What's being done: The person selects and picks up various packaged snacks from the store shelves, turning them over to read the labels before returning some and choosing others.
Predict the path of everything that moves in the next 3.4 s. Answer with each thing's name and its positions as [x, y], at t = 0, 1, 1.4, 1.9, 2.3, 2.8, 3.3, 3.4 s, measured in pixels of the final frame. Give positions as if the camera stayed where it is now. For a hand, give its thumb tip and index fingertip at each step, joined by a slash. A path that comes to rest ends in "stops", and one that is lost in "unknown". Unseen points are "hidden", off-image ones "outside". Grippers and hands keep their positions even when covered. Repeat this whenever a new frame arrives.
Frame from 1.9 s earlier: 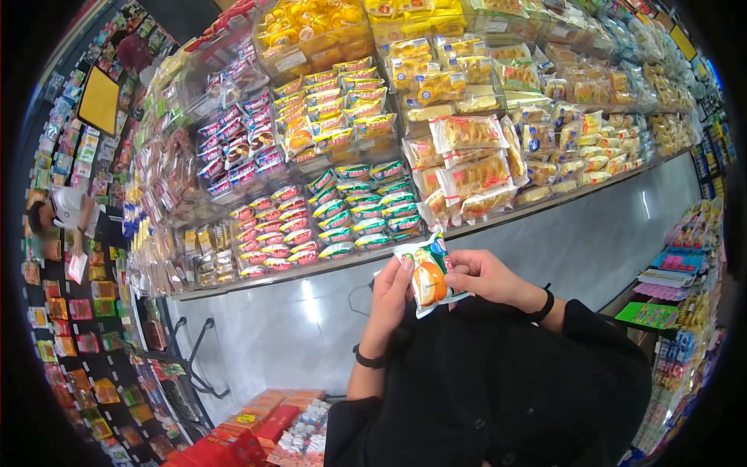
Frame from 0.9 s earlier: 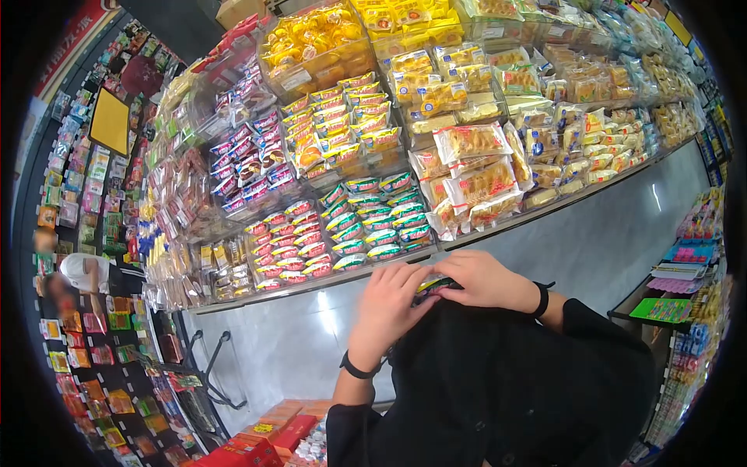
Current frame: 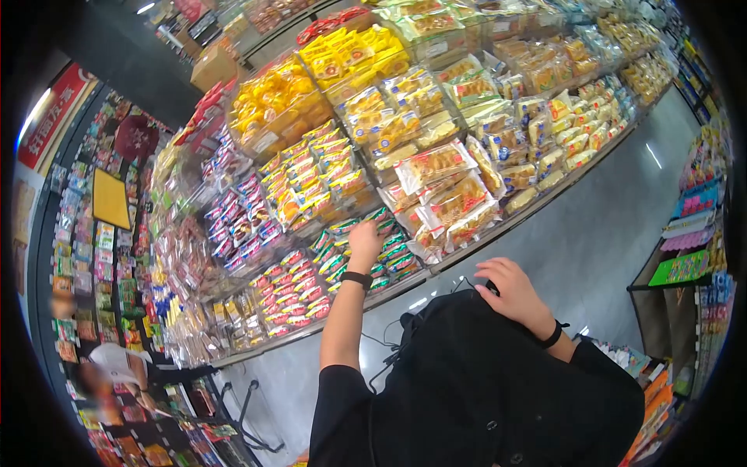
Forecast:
green and white cake packet: hidden hidden hidden hidden hidden [351, 220] [372, 243] [396, 276]
left hand: [388, 232]/[378, 226] [382, 237]/[380, 221] [377, 232]/[373, 227] [359, 224]/[356, 219] [352, 226]/[349, 225] [359, 221]/[357, 219] [357, 252]/[362, 241] [371, 282]/[379, 268]
right hand: [480, 289]/[481, 276] [482, 286]/[484, 274] [482, 289]/[484, 277] [491, 284]/[494, 272] [478, 285]/[480, 273] [486, 289]/[488, 276] [467, 286]/[466, 266] [447, 293]/[445, 259]

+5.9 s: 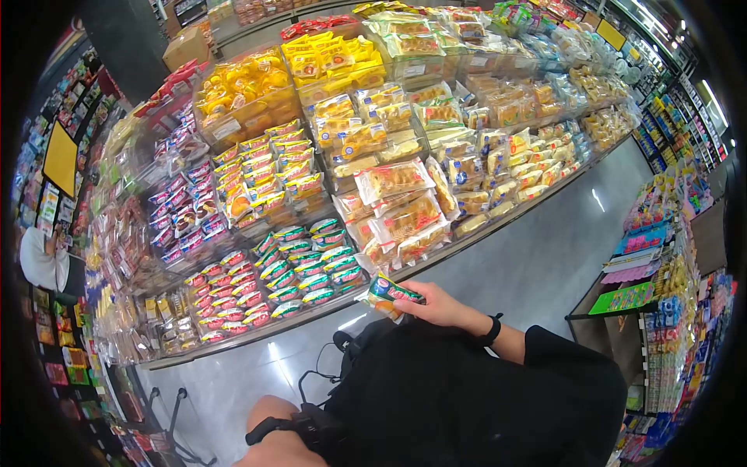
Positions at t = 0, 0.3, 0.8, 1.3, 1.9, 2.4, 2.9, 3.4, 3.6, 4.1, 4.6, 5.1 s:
green and white cake packet: [389, 297] [389, 298] [388, 292] [385, 294] [385, 276] [378, 280] [364, 294] [369, 293] [370, 293] [366, 293] [327, 256] [317, 224]
left hand: outside outside outside outside [381, 312]/[372, 310] [391, 311]/[390, 309] [375, 322]/[378, 322] [374, 318]/[381, 317] [370, 317]/[379, 317] [362, 316]/[372, 313] [330, 324]/[336, 317] [296, 369]/[303, 359]
right hand: [396, 306]/[390, 293] [396, 304]/[390, 293] [397, 301]/[392, 292] [391, 301]/[386, 292] [404, 277]/[389, 278] [398, 282]/[385, 287] [383, 298]/[371, 301] [387, 295]/[375, 300] [388, 296]/[374, 300] [383, 298]/[372, 302] [340, 262]/[336, 243] [325, 225]/[321, 222]

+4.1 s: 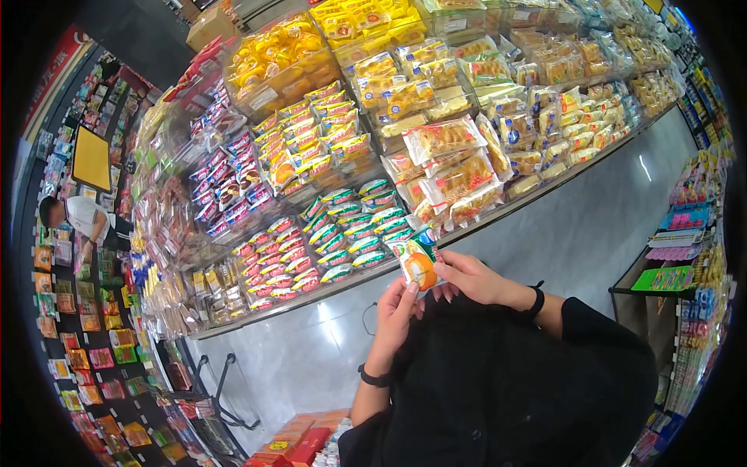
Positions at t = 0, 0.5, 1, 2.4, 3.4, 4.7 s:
green and white cake packet: [418, 260] [377, 221] [366, 186] hidden hidden hidden
green and white cake packet: hidden hidden hidden [326, 231] [356, 276] [299, 272]
left hand: [413, 284]/[423, 281] [379, 292]/[386, 284] [343, 338]/[351, 327] [350, 315]/[350, 298] [362, 308]/[371, 291] [299, 317]/[308, 300]
right hand: [435, 266]/[423, 270] [390, 228]/[387, 207] [374, 187]/[369, 183] [351, 232]/[354, 231] [392, 288]/[394, 293] [311, 278]/[308, 257]

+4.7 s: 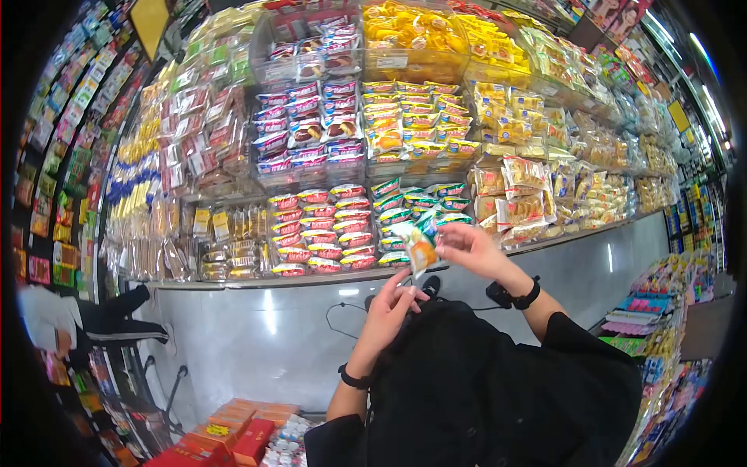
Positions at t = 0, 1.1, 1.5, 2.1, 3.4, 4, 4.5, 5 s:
green and white cake packet: [420, 242] [419, 183] hidden hidden hidden hidden hidden hidden
green and white cake packet: hidden hidden [397, 184] [415, 193] [431, 237] [424, 238] [425, 239] [418, 215]
left hand: [411, 290]/[414, 274] [402, 272]/[403, 261] [392, 279]/[395, 267] [430, 256]/[415, 243] [440, 261]/[434, 247] [433, 259]/[429, 248] [434, 258]/[430, 249] [425, 268]/[411, 252]
right hand: [441, 250]/[434, 229] [421, 189]/[416, 180] [400, 187]/[401, 188] [437, 197]/[436, 195] [457, 244]/[449, 252] [451, 244]/[442, 252] [446, 244]/[439, 251] [434, 216]/[428, 211]

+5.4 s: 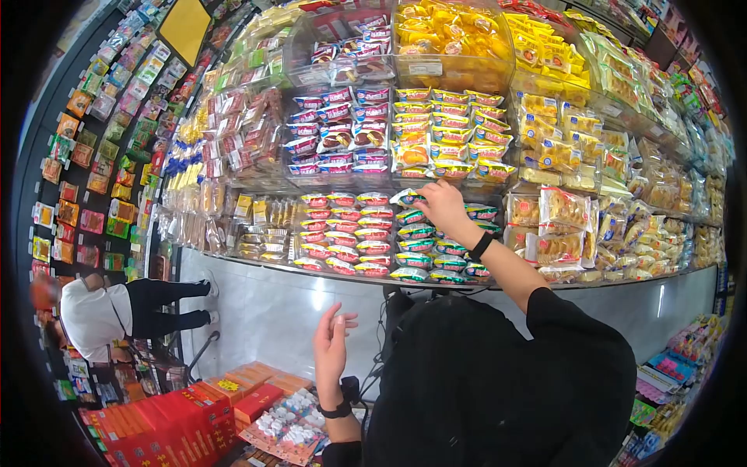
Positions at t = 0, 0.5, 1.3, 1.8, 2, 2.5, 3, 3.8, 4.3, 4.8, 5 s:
green and white cake packet: hidden hidden hidden hidden hidden hidden [387, 214] [479, 305] [479, 301] [482, 317] [481, 316]
left hand: [341, 319]/[342, 304] [343, 322]/[345, 307] [340, 283]/[348, 273] [380, 274]/[385, 265] [393, 240]/[393, 229] [403, 223]/[396, 221] [403, 224]/[398, 222] [463, 300]/[469, 271] [469, 308]/[472, 301] [471, 320]/[478, 311] [469, 321]/[478, 310]
right hand: [418, 205]/[420, 194] [421, 208]/[418, 202] [423, 267]/[423, 262] [442, 312]/[445, 309] [456, 313]/[457, 311] [499, 317]/[499, 314] [505, 312]/[504, 308] [479, 319]/[482, 296] [495, 310]/[485, 295] [496, 333]/[494, 307] [491, 335]/[490, 310]

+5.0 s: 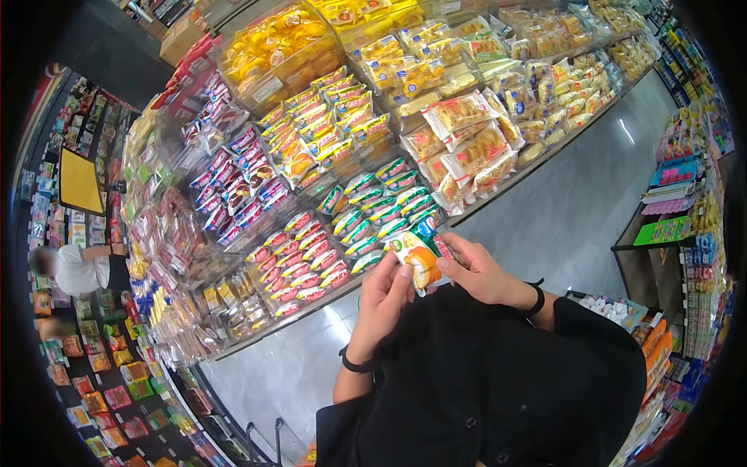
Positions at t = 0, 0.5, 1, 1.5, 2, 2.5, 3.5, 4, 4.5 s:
green and white cake packet: [419, 255] [417, 260] [411, 263] [312, 206] hidden hidden hidden hidden hidden
green and white cake packet: hidden hidden hidden hidden hidden hidden hidden [347, 192] [385, 215]
left hand: [408, 266]/[415, 251] [400, 279]/[396, 252] [402, 273]/[402, 247] [327, 216]/[324, 210] [348, 212]/[337, 196] [336, 220]/[333, 206] [355, 205]/[353, 198] [358, 199]/[355, 195] [373, 209]/[371, 200]
right hand: [439, 264]/[428, 244] [434, 274]/[427, 244] [422, 277]/[414, 248] [443, 261]/[442, 239] [441, 262]/[441, 241] [436, 262]/[436, 243] [449, 260]/[450, 242] [451, 262]/[453, 245] [443, 252]/[443, 227]

